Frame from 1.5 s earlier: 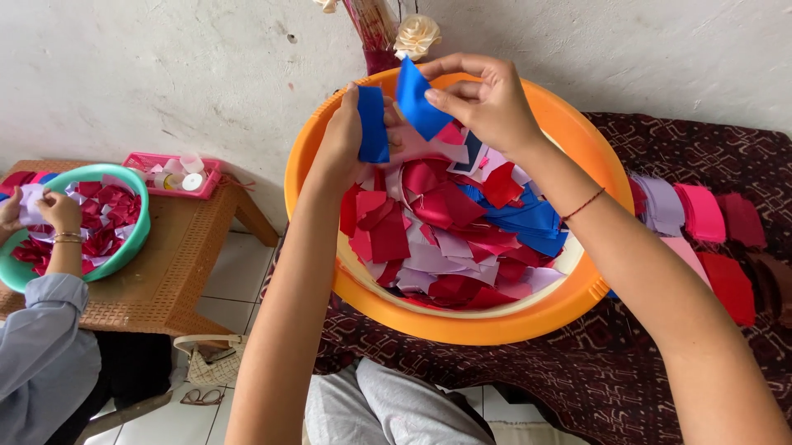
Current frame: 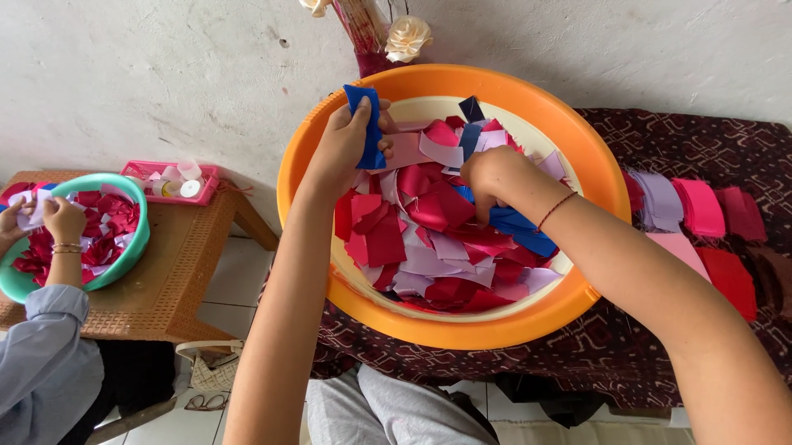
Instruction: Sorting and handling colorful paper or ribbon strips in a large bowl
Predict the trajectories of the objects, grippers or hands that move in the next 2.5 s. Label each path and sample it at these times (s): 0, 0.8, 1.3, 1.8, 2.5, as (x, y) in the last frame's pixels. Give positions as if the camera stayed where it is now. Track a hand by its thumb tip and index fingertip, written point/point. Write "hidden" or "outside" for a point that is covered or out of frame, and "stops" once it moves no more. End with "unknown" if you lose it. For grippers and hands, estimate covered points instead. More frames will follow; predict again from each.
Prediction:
stack of blue ribbon pieces: (370, 127) (369, 127) (367, 123) (390, 125) (399, 138)
blue ribbon piece: hidden (467, 167) (419, 158) (399, 133) hidden
left hand: (367, 97)/(389, 102) (365, 89)/(390, 103) (355, 87)/(389, 101) (387, 92)/(415, 91) (408, 105)/(422, 129)
right hand: (490, 220)/(492, 206) (446, 145)/(446, 141) (415, 139)/(411, 130) (402, 111)/(398, 96) (406, 103)/(396, 89)

